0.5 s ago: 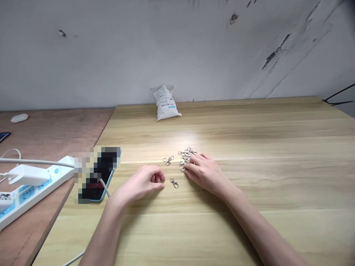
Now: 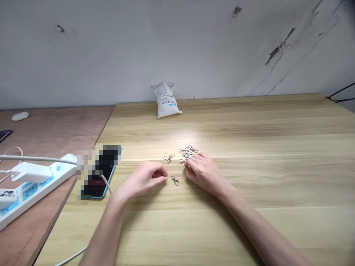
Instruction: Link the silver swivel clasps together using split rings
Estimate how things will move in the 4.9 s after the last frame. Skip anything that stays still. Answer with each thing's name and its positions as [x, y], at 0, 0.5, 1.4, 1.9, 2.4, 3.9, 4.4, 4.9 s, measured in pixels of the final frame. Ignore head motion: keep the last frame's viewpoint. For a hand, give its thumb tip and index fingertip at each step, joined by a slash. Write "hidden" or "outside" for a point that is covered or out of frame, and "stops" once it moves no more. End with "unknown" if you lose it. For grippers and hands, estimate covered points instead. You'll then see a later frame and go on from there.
silver swivel clasp: [170, 158] [170, 158] [170, 158] [170, 158] [170, 158] [178, 160] [179, 161] [176, 161]
silver swivel clasp: [185, 166] [183, 164] [180, 161] [184, 161] [175, 173] hidden [187, 183] [187, 183]
left hand: [165, 178]/[166, 180] [174, 167]/[175, 167] [176, 163]/[176, 164] [164, 158]/[163, 160] [162, 157]/[163, 157] [175, 159]/[179, 160] [176, 161]/[177, 160] [174, 161]/[174, 163]
right hand: [189, 164]/[188, 170] [186, 167]/[185, 169] [184, 166]/[183, 166] [192, 159]/[190, 160] [180, 176]/[180, 175] [180, 167]/[178, 161] [180, 163]/[180, 164] [175, 162]/[177, 164]

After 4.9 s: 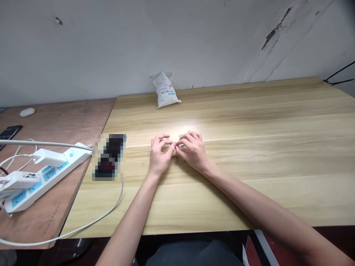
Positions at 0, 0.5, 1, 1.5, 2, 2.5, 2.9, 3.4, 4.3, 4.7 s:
right hand: [176, 144]/[177, 146] [176, 146]/[176, 141] [177, 145]/[178, 146] [182, 143]/[181, 142] [182, 143]/[178, 141] [183, 141]/[184, 143] [180, 146]/[179, 145] [179, 146]/[179, 147] [181, 143]/[180, 145] [179, 149]/[171, 150]

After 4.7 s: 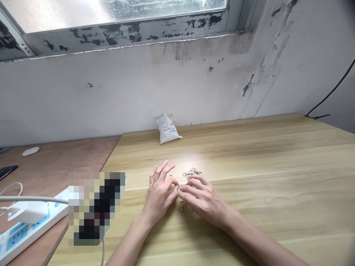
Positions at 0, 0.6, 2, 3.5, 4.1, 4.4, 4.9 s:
silver swivel clasp: [181, 188] hidden [191, 226] stops
left hand: [177, 186]/[179, 188] [161, 178]/[162, 180] [176, 186]/[180, 186] [168, 181]/[168, 182] [175, 187]/[177, 185] [181, 191]/[183, 190] [178, 185]/[182, 184]
right hand: [186, 194]/[176, 196] [180, 215]/[182, 218] [182, 187]/[183, 191] [186, 188]/[184, 189] [189, 184]/[190, 188] [186, 186]/[186, 190] [184, 190]/[180, 183]

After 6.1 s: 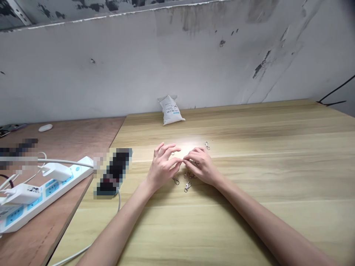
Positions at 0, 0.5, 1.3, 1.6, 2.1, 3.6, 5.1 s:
silver swivel clasp: [184, 160] [182, 160] [181, 161] [184, 161] [179, 159] [185, 160] [193, 160]
right hand: [184, 160]/[184, 163] [183, 160]/[185, 164] [182, 164]/[182, 166] [187, 161]/[186, 164] [184, 159]/[181, 156] [189, 159]/[188, 161] [197, 157]/[197, 160]

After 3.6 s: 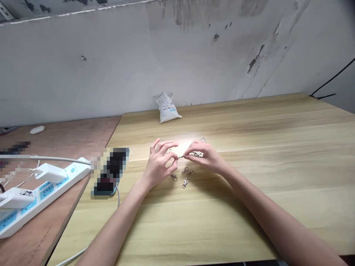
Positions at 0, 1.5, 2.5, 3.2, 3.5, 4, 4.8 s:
silver swivel clasp: [181, 157] [190, 157] [180, 156] [179, 155] [180, 155] [178, 156] [176, 157]
right hand: [185, 157]/[185, 158] [194, 155]/[194, 158] [179, 157]/[181, 161] [181, 159]/[182, 160] [185, 154]/[183, 157] [181, 160]/[179, 166] [181, 159]/[177, 161]

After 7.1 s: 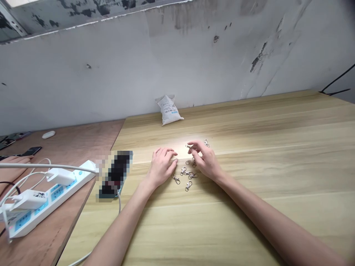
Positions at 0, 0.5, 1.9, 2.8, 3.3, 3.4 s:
silver swivel clasp: [190, 146] [211, 134] hidden hidden hidden hidden
silver swivel clasp: [209, 159] [209, 159] [207, 158] [206, 160] [199, 152] [199, 152]
left hand: [175, 159]/[177, 156] [189, 173]/[191, 164] [181, 161]/[186, 155] [182, 161]/[186, 154] [208, 197]/[211, 176] [213, 198]/[211, 172]
right hand: [193, 149]/[187, 145] [213, 134]/[212, 133] [211, 157]/[209, 158] [211, 163]/[214, 165] [203, 155]/[204, 156] [203, 155]/[203, 155]

